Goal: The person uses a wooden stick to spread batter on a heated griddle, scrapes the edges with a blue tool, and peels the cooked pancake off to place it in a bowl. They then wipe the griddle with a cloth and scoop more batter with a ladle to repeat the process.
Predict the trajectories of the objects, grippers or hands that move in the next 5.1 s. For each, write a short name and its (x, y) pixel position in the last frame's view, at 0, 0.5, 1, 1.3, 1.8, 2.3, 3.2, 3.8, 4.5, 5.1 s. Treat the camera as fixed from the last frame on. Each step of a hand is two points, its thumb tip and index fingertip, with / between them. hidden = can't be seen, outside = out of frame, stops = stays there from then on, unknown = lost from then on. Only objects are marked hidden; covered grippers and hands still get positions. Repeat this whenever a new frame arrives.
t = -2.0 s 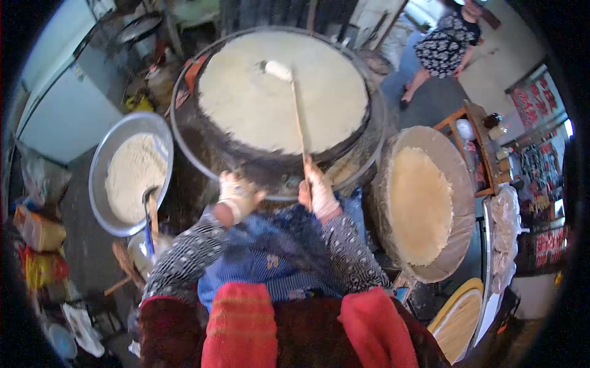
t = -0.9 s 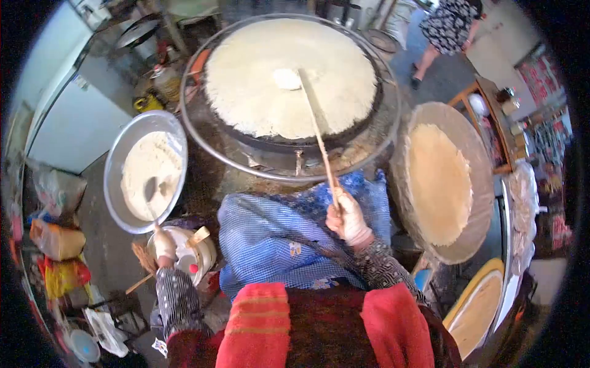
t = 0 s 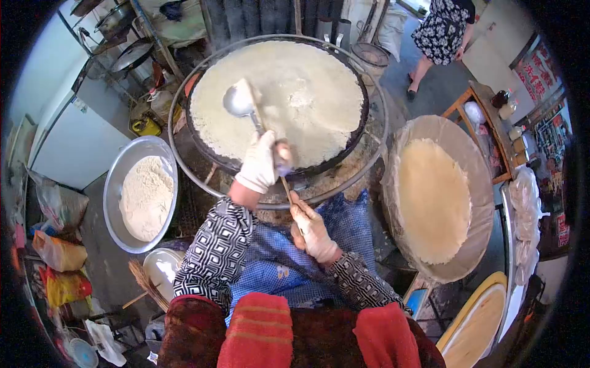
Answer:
shorter wooden spreading stick: (279, 170) (328, 162) (271, 156) (342, 107) (229, 163) (235, 167) (336, 128) (271, 140) (253, 163) (337, 108)
metal ladle: (243, 105) (147, 169) (160, 217) stops
round rotating griddle with metal ring: (277, 104) (277, 104) (277, 104) (277, 106) (278, 102) (276, 104) (265, 109) (268, 113) (276, 108) (276, 105)
left hand: (275, 134)/(279, 133) (142, 199)/(149, 205) (151, 211)/(145, 204) (210, 189)/(208, 188) (289, 232)/(283, 212) (317, 303)/(323, 287) (286, 219)/(276, 206) (291, 214)/(277, 207) (285, 226)/(279, 201) (262, 213)/(254, 201)
right hand: (296, 208)/(290, 196) (351, 204)/(346, 193) (324, 208)/(319, 192) (359, 152)/(361, 141) (266, 202)/(262, 189) (267, 210)/(266, 196) (340, 163)/(342, 155) (309, 188)/(303, 165) (276, 210)/(274, 197) (358, 153)/(360, 151)

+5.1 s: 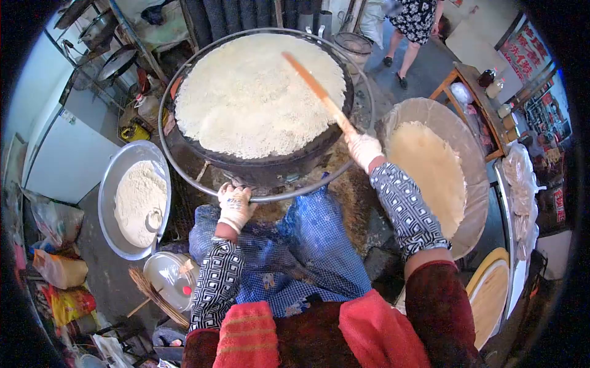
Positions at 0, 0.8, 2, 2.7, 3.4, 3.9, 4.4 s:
shorter wooden spreading stick: (322, 96) (306, 139) (197, 297) hidden hidden hidden hidden
long wooden scraping stick: (186, 269) (186, 269) (186, 269) (190, 275) (349, 121) (343, 146) (355, 150)
round rotating griddle with metal ring: (261, 97) (260, 94) (248, 100) (248, 100) (264, 92) (274, 89) (285, 88)
left hand: (256, 205)/(247, 195) (217, 195)/(213, 193) unknown
right hand: (347, 137)/(349, 136) (335, 187)/(329, 178) (216, 290)/(218, 275) (216, 267)/(218, 261) (339, 254)/(328, 256) (365, 235)/(361, 233) (379, 238)/(380, 221)

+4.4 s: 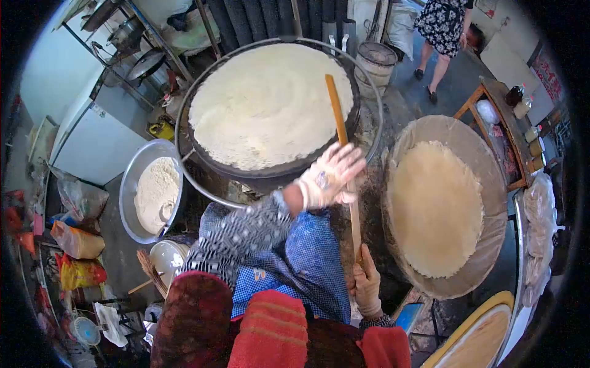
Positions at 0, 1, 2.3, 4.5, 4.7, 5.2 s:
long wooden scraping stick: (348, 170) (217, 150) (251, 132) (255, 185) (293, 184) (261, 132)
left hand: (354, 201)/(362, 158) (204, 189)/(201, 172) (302, 143)/(295, 119) (287, 246)/(289, 225) (307, 211)/(307, 170) (287, 149)/(284, 120)
right hand: (356, 265)/(364, 247) (275, 221)/(276, 206) (323, 215)/(319, 204) (289, 258)/(289, 243) (326, 275)/(329, 260) (310, 214)/(308, 208)

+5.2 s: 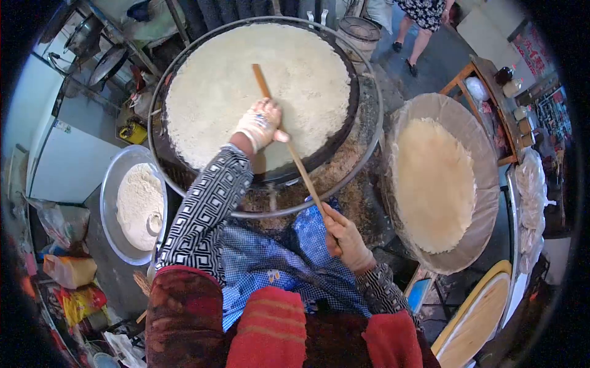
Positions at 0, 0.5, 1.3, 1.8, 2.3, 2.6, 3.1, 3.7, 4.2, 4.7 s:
long wooden scraping stick: (290, 147) (232, 209) (245, 186) (216, 191) (205, 214) (321, 186) (334, 167) (221, 183) (373, 150) (325, 196)
left hand: (286, 142)/(277, 109) (225, 203)/(200, 168) (235, 172)/(219, 141) (203, 206)/(195, 194) (319, 244)/(322, 222) (302, 230)/(294, 203) (321, 145)/(315, 125) (186, 182)/(174, 164) (275, 217)/(260, 208) (335, 219)/(340, 182)
right hand: (328, 219)/(321, 209) (290, 263)/(287, 246) (294, 247)/(291, 230) (274, 246)/(271, 228) (289, 277)/(288, 248) (341, 281)/(350, 259) (355, 243)/(348, 230) (289, 234)/(285, 216) (375, 227)/(381, 210) (344, 275)/(347, 256)

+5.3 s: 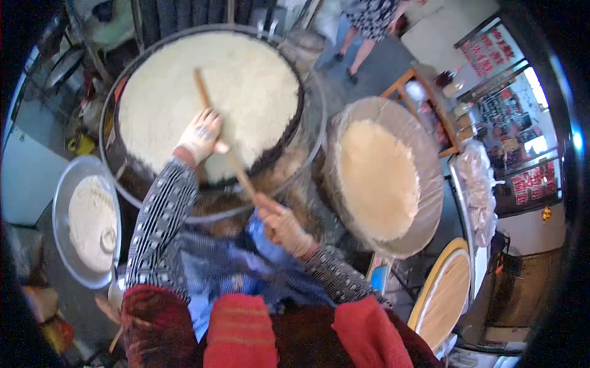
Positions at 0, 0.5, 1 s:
long wooden scraping stick: (228, 149) (194, 182) (156, 244)
round rotating griddle with metal ring: (208, 105) (210, 100) (168, 172)
left hand: (225, 142)/(219, 117) (142, 202)/(131, 184) (271, 266)/(268, 259)
right hand: (262, 211)/(259, 197) (255, 235)/(251, 220) (235, 268)/(226, 250)

